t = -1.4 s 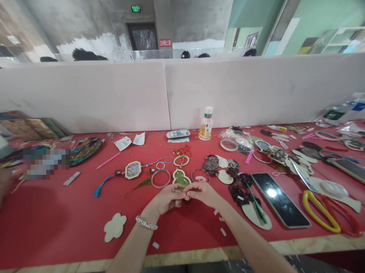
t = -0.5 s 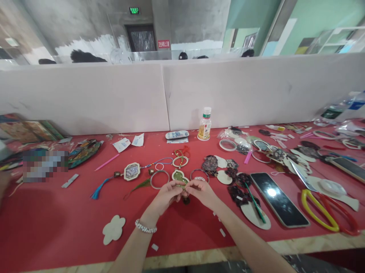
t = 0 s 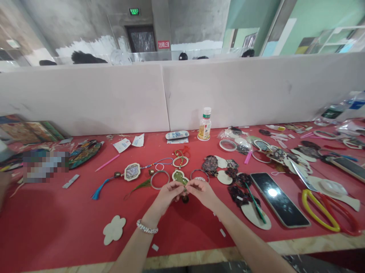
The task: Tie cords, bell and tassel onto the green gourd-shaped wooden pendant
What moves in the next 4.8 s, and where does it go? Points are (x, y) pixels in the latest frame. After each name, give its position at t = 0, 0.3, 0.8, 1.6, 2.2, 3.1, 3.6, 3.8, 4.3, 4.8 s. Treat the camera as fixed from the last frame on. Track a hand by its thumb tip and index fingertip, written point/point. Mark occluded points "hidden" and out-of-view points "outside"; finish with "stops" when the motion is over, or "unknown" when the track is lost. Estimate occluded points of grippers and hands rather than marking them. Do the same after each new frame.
small bronze bell on a cord: (185, 199) (184, 198) (185, 197) (185, 195) (187, 192) (188, 190) (185, 189) (185, 191) (183, 193) (182, 197)
left hand: (184, 187)/(184, 188) (185, 189)/(185, 190) (184, 188)/(189, 193) (180, 185)/(186, 185) (179, 185)/(185, 184) (172, 180)/(177, 178) (177, 182)/(176, 179) (176, 181)/(174, 177) (175, 181)/(173, 177) (178, 182)/(176, 180)
right hand: (187, 187)/(186, 189) (187, 187)/(186, 189) (188, 185)/(187, 188) (189, 185)/(186, 187) (189, 185)/(187, 188) (191, 183)/(189, 185) (192, 181)/(190, 184) (192, 180)/(190, 185) (188, 187)/(187, 191) (187, 192)/(185, 196)

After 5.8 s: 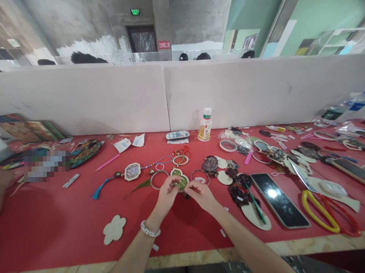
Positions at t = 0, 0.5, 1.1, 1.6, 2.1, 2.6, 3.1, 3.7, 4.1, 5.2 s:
left hand: (181, 186)/(181, 180) (186, 188)/(188, 189) (185, 187)/(186, 188) (188, 191)/(190, 192) (188, 191)/(190, 193) (188, 191)/(189, 193) (186, 189)/(187, 191) (186, 191)/(188, 193) (185, 189)/(186, 193) (187, 191)/(189, 183)
right hand: (186, 189)/(186, 193) (189, 184)/(188, 185) (191, 183)/(190, 177) (188, 187)/(190, 177) (189, 188)/(192, 172) (188, 187)/(190, 175) (188, 189)/(189, 177) (187, 188)/(186, 179) (188, 191)/(185, 181) (190, 190)/(185, 185)

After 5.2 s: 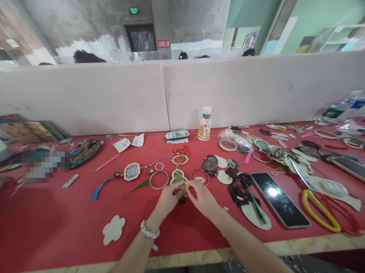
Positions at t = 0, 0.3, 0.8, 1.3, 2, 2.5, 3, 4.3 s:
small bronze bell on a cord: (182, 200) (183, 200) (185, 194) (186, 188) (184, 194) (183, 197) stops
left hand: (187, 191)/(189, 183) (186, 190)/(189, 190) (180, 186)/(180, 187) (177, 186)/(176, 187) (175, 181)/(175, 182) (177, 182)/(177, 184) (180, 182)/(180, 184) (188, 190)/(184, 182)
right hand: (190, 190)/(184, 185) (190, 188)/(187, 184) (192, 183)/(192, 176) (195, 184)/(193, 176) (188, 186)/(191, 179) (187, 191)/(188, 184) (188, 187)/(191, 176) (190, 187)/(190, 179)

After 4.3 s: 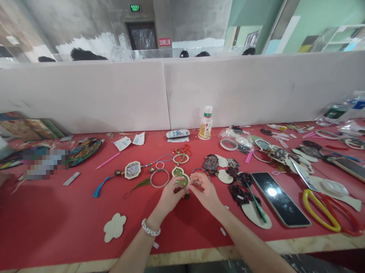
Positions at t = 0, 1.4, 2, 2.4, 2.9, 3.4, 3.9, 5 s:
right hand: (191, 186)/(192, 177) (190, 187)/(188, 190) (188, 189)/(186, 191) (188, 188)/(188, 189) (186, 188)/(187, 189) stops

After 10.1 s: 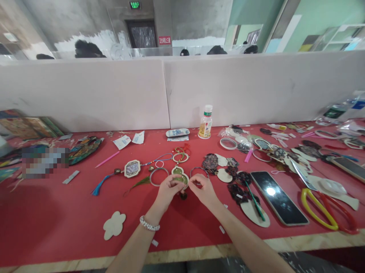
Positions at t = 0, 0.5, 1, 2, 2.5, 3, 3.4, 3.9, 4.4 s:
small bronze bell on a cord: (183, 196) (184, 195) (185, 194) (184, 195) (184, 194) (184, 195) (184, 196) (186, 193) (189, 191)
right hand: (192, 182)/(191, 186) (190, 185)/(190, 189) (187, 190)/(187, 193) (185, 189)/(187, 191) (186, 188)/(184, 189) (187, 189)/(186, 192) (186, 190)/(185, 191) (191, 185)/(191, 188) (196, 185)/(197, 187)

